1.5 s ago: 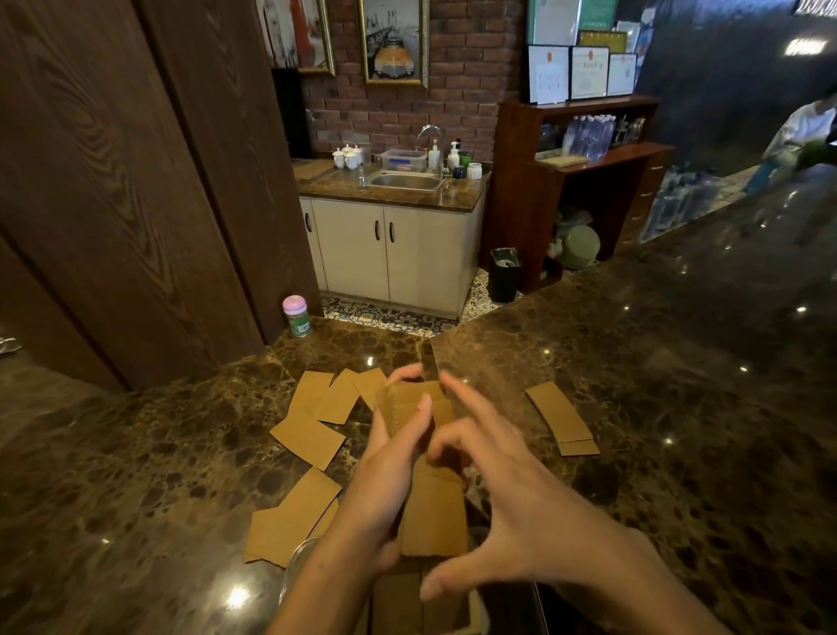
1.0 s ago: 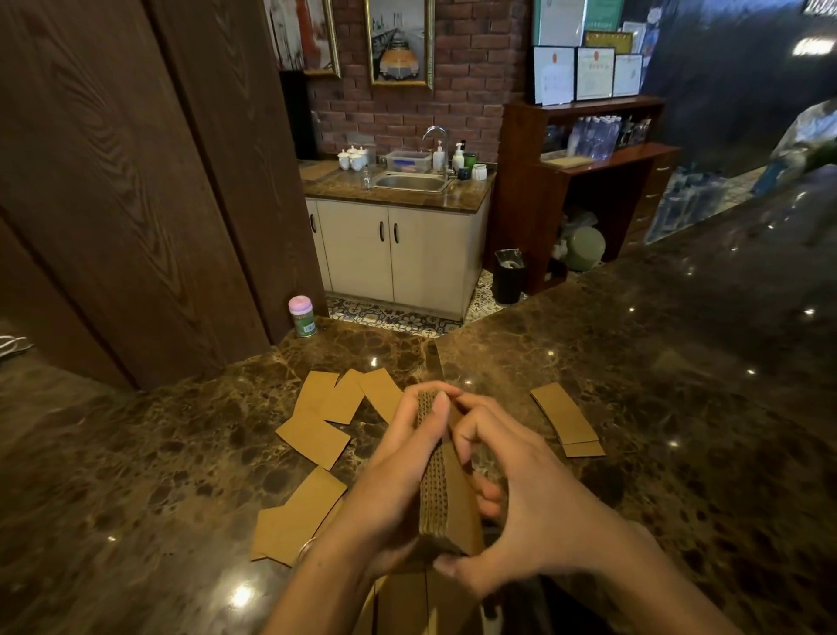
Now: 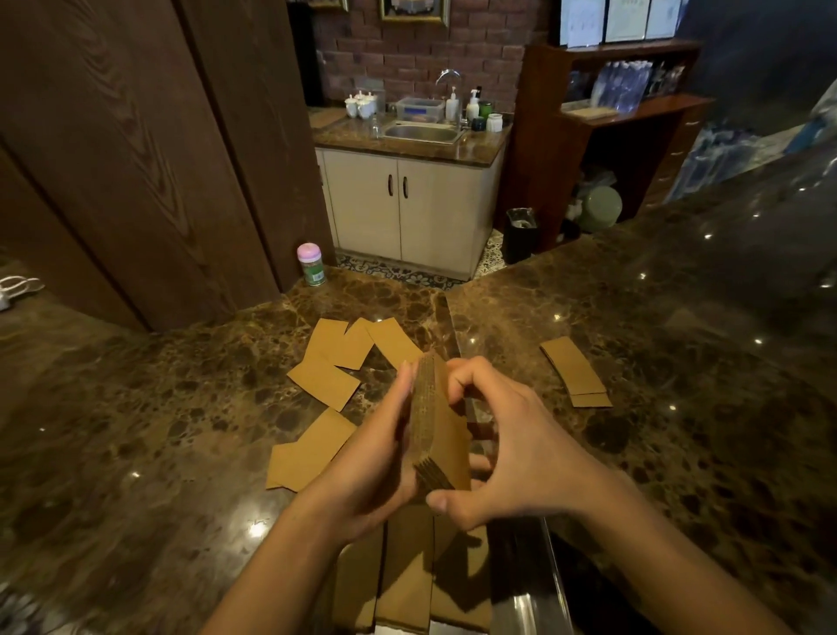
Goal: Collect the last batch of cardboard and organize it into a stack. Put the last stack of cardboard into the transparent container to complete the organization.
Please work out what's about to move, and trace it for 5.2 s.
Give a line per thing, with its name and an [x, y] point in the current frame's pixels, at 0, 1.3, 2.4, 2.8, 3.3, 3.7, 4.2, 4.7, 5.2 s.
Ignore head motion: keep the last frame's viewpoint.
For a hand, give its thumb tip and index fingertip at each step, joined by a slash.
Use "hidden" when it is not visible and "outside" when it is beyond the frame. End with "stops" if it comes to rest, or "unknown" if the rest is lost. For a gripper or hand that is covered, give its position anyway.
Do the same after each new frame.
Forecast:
stack of brown cardboard sleeves: [439, 426] [403, 558] [413, 540] [409, 530] [419, 532] [418, 535] [410, 521] [405, 521] [403, 525]
left hand: [423, 366]/[464, 360] outside/[358, 574] [405, 603]/[414, 511] [414, 608]/[429, 515] outside/[398, 542] outside/[401, 537] outside/[428, 539] [430, 617]/[408, 538] outside/[393, 554]
right hand: [433, 496]/[446, 401] [404, 634]/[393, 527] [483, 611]/[440, 507] [462, 586]/[439, 507] [447, 592]/[433, 505] [448, 594]/[440, 513] [438, 592]/[440, 512] [427, 579]/[416, 497] [441, 596]/[434, 508]

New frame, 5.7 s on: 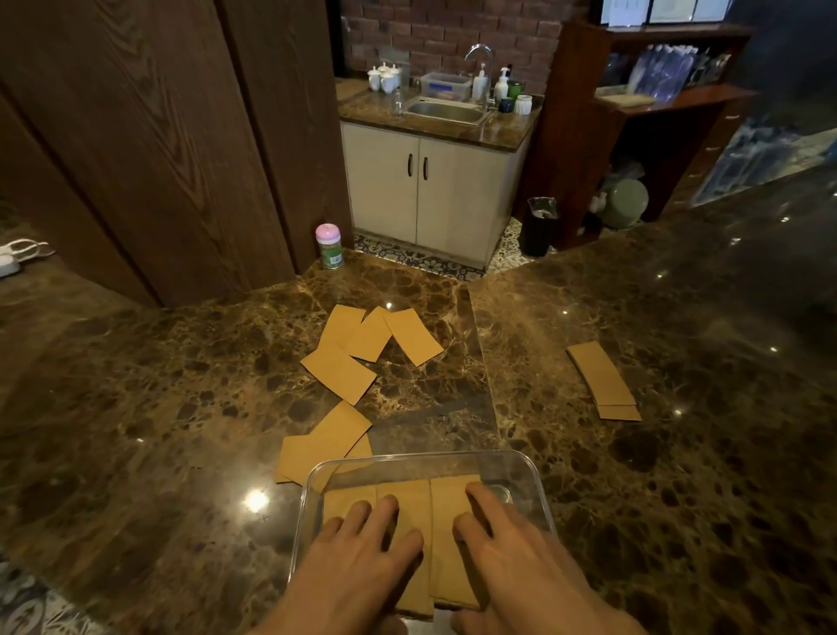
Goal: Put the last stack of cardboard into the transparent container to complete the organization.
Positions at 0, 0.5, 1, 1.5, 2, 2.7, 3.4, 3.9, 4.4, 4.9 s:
batch of brown cardboard sleeves: [339, 373] [339, 373] [333, 368] [307, 366] [285, 371] [363, 327] [417, 343] [436, 348] [424, 356] [440, 362]
left hand: [410, 629]/[414, 539] [346, 457]/[323, 413] [335, 456]/[328, 418] [299, 388]/[287, 365] [274, 389]/[256, 366] [348, 300]/[371, 288] [409, 311]/[408, 285] [423, 311]/[420, 287] [463, 380]/[427, 312] [464, 371]/[432, 325]
right hand: [451, 605]/[447, 516] [394, 362]/[429, 340] [325, 327]/[401, 316] [326, 335]/[359, 316] [319, 396]/[343, 357] [346, 326]/[383, 277] [487, 367]/[454, 318] [503, 336]/[523, 275] [476, 409]/[482, 334] [503, 362]/[491, 336]

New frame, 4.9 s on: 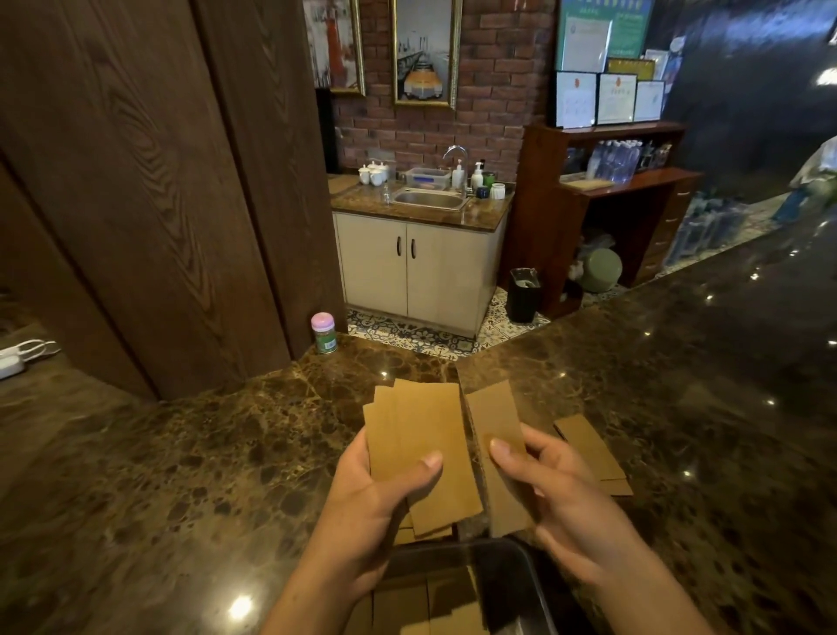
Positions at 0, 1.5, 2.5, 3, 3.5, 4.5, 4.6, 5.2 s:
batch of brown cardboard sleeves: [425, 456] [458, 480] [462, 482] [459, 490] [459, 477] [453, 483] [452, 478] [436, 531]
left hand: [448, 463]/[418, 417] [443, 487]/[444, 455] [460, 494]/[457, 467] [457, 498]/[430, 451] [431, 477]/[430, 452] [439, 483]/[420, 454] [431, 476]/[419, 457] [426, 537]/[428, 491]
right hand: [483, 452]/[472, 425] [496, 462]/[487, 438] [493, 467]/[480, 448] [503, 466]/[490, 440] [487, 474]/[479, 452] [488, 479]/[476, 449] [493, 474]/[484, 443] [496, 584]/[463, 566]

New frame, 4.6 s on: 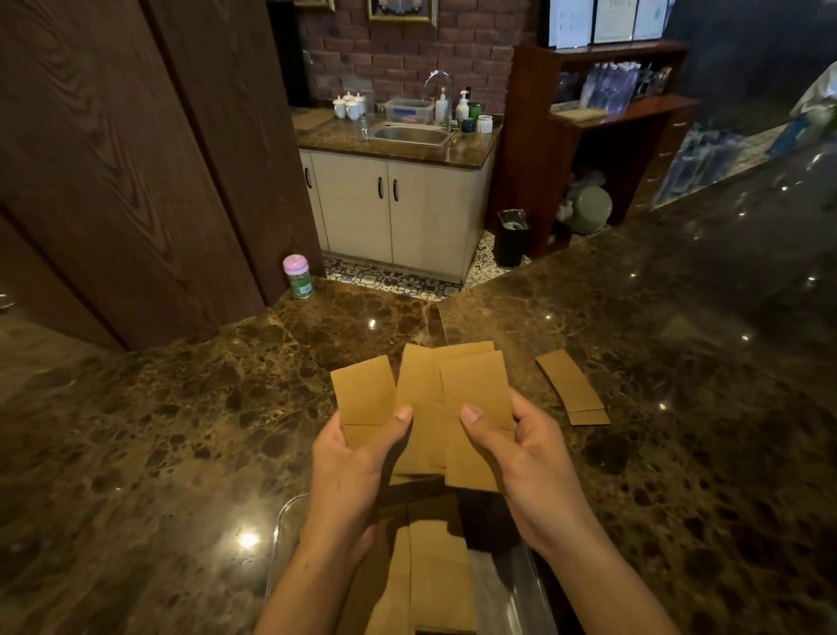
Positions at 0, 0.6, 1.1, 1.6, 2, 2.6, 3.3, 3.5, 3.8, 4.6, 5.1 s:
batch of brown cardboard sleeves: [426, 412] [410, 464] [413, 443] [445, 428] [412, 466] [389, 585] [301, 628] [291, 619] [295, 616] [318, 571] [333, 581]
left hand: [406, 411]/[393, 393] [400, 469]/[402, 426] [411, 457]/[401, 413] [429, 414]/[440, 393] [404, 415]/[421, 380] [411, 539]/[408, 476] [263, 603]/[262, 559] [269, 613]/[277, 572] [270, 610]/[279, 572] [374, 620]/[398, 557] outside/[416, 539]
right hand: [469, 406]/[460, 376] [470, 510]/[437, 494] [440, 445]/[434, 427] [459, 415]/[443, 388] [394, 482]/[418, 427] outside/[395, 537] outside/[308, 568] outside/[300, 552] outside/[304, 546] [421, 622]/[395, 549] [506, 381]/[521, 369]

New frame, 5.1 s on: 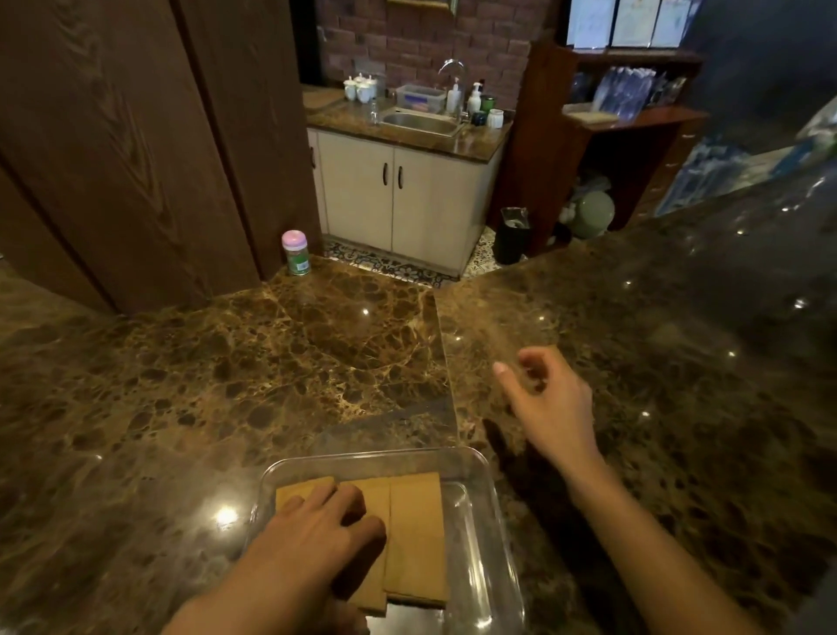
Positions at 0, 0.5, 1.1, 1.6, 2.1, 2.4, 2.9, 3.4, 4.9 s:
thin stack of brown cardboard sleeves: [559, 376] [558, 369] [492, 386] [431, 385] [427, 411] [419, 423] [384, 456] [360, 549] [360, 519]
left hand: [373, 613]/[395, 516] [502, 452]/[494, 423] [485, 347]/[481, 359] [440, 334]/[440, 328] [441, 366]/[427, 375] [434, 372]/[430, 384] [388, 406]/[430, 405] [318, 612]/[317, 549] [361, 567]/[329, 496]
right hand: [495, 368]/[510, 358] [541, 377]/[566, 373] [481, 371]/[484, 374] [423, 499]/[432, 395] [421, 504]/[427, 380] [416, 513]/[423, 399] [383, 535]/[393, 405] [375, 611]/[359, 518] [335, 554]/[352, 472]

